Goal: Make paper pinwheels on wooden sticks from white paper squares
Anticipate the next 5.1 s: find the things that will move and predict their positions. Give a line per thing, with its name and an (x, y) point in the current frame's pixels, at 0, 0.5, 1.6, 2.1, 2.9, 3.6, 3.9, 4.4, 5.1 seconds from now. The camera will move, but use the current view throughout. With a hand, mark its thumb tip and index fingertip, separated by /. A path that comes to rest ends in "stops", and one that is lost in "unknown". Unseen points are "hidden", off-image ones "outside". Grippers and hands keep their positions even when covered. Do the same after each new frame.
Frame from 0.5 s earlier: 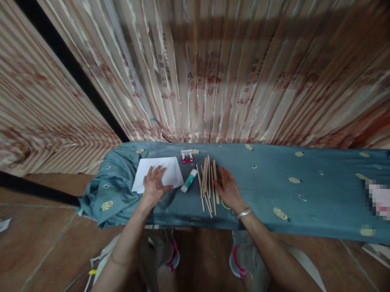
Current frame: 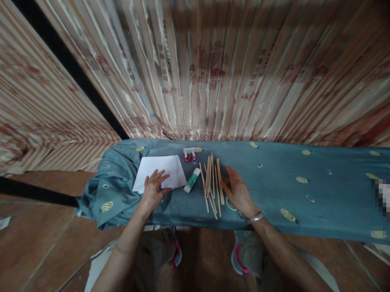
white paper square: (157, 172) (157, 172) (158, 171) (160, 170) (199, 164) (225, 178) (232, 182) (232, 180) (242, 185)
bunch of wooden sticks: (211, 182) (211, 182) (199, 178) stops
green-handled scissors: (230, 200) (230, 200) (230, 200) (224, 184) (241, 185) (255, 187) (264, 180) (272, 188) (272, 188)
green and white glue stick: (192, 180) (192, 180) (188, 178) (184, 176) stops
left hand: (168, 188)/(170, 176) (168, 182)/(170, 180) (168, 176)/(169, 175) (159, 165)/(158, 164) (188, 157)/(186, 152) (231, 197)/(237, 197) (237, 205)/(243, 204) (231, 202)/(236, 196) (219, 188)/(225, 176)
right hand: (223, 181)/(224, 168) (221, 181)/(221, 169) (194, 180)/(198, 165) (205, 181)/(202, 170) (215, 188)/(212, 186) (250, 188)/(251, 176) (262, 187)/(259, 173) (249, 203)/(239, 198) (261, 182)/(258, 189)

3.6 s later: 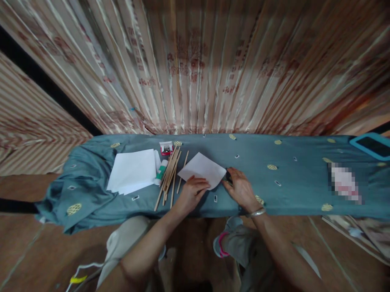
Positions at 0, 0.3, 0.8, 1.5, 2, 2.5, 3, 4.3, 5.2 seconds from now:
white paper square: (202, 171) (209, 175) (209, 173) (216, 177) (239, 160) (205, 189) (210, 190) (204, 180) (205, 182)
white paper square: hidden hidden hidden (206, 163) (155, 153) (144, 164) (143, 167) stops
green-handled scissors: (230, 178) (238, 171) (244, 178) stops
left hand: (207, 189)/(213, 188) (212, 197)/(218, 195) (207, 194)/(212, 188) (196, 181)/(201, 169) (139, 155)/(137, 150) (145, 178)/(143, 163) (201, 207)/(206, 197) (202, 201)/(208, 190) (207, 212)/(208, 193)
right hand: (225, 179)/(227, 168) (236, 177)/(234, 165) (223, 194)/(214, 189) (231, 173)/(231, 179) (257, 165)/(257, 163) (223, 203)/(207, 196) (220, 201)/(212, 191) (212, 184)/(208, 174) (214, 186)/(216, 171)

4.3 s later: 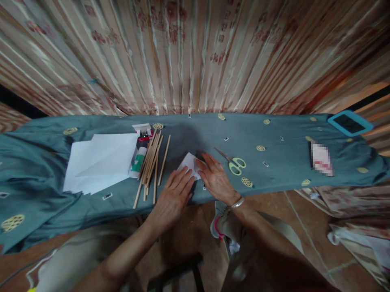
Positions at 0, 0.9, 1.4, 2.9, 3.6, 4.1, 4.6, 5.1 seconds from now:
white paper square: (190, 168) (191, 169) (192, 169) (190, 171) (182, 163) (203, 175) (202, 174) (200, 171)
left hand: (189, 192)/(195, 179) (195, 201)/(196, 181) (194, 201)/(195, 181) (174, 181)/(172, 162) (191, 168)/(188, 166) (196, 172)/(196, 171) (194, 190)/(201, 185) (192, 192)/(198, 186)
right hand: (200, 171)/(195, 161) (202, 173)/(204, 156) (219, 171)/(213, 157) (204, 182)/(199, 172) (200, 178)/(194, 168) (220, 191)/(205, 189) (207, 180)/(205, 172) (202, 172)/(202, 162)

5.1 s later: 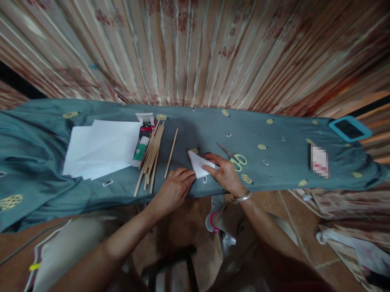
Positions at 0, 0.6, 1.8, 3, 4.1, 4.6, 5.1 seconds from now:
white paper square: (200, 165) (200, 164) (200, 165) (203, 166) (201, 165) (203, 159) (202, 157)
left hand: (192, 184)/(198, 179) (191, 178)/(198, 164) (193, 174)/(195, 159) (191, 169)/(195, 161) (193, 172)/(194, 160) (192, 165)/(192, 151) (197, 166)/(195, 172)
right hand: (203, 166)/(204, 156) (202, 164)/(204, 154) (202, 163)/(204, 154) (207, 188)/(199, 175) (205, 164)/(206, 155) (203, 158)/(203, 157) (204, 157)/(204, 154)

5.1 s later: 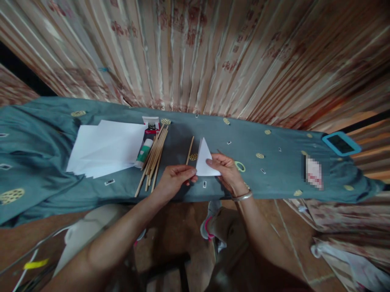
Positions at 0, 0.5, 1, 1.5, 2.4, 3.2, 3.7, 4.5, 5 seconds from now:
white paper square: (205, 161) (206, 162) (204, 166) (203, 165) (209, 164) (191, 169) (197, 170) stops
left hand: (200, 170)/(197, 176) (200, 173)/(198, 181) (199, 178)/(197, 185) (202, 179)/(200, 187) (179, 166)/(181, 163) (188, 159)/(187, 163) (190, 165)/(192, 153) (194, 176)/(197, 172) (195, 181)/(199, 171)
right hand: (207, 161)/(206, 159) (208, 162)/(207, 160) (206, 165)/(206, 163) (205, 165)/(205, 163) (210, 163)/(209, 162) (199, 175)/(198, 172) (204, 175)/(204, 173) (200, 196)/(193, 182) (214, 190)/(210, 179)

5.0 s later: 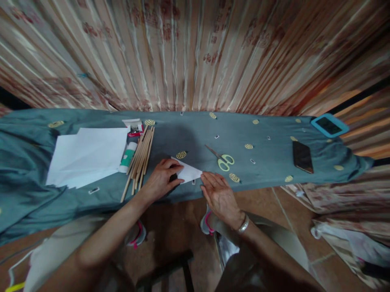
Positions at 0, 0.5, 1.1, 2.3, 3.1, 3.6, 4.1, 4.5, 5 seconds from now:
white paper square: (186, 171) (186, 171) (188, 171) (180, 158) (176, 156) (179, 155) (182, 153) (185, 155) (191, 161)
left hand: (183, 180)/(186, 170) (181, 178)/(186, 170) (181, 177)/(186, 170) (168, 159)/(169, 157) (178, 174)/(175, 155) (182, 172)/(179, 153) (183, 170)/(181, 153) (185, 170)/(184, 158) (178, 166)/(182, 166)
right hand: (203, 187)/(199, 176) (196, 188)/(188, 178) (189, 193)/(179, 186) (196, 155)/(196, 151) (189, 157)/(185, 159) (187, 154)/(187, 158) (195, 149)/(193, 160) (193, 149)/(197, 159) (201, 147)/(203, 156)

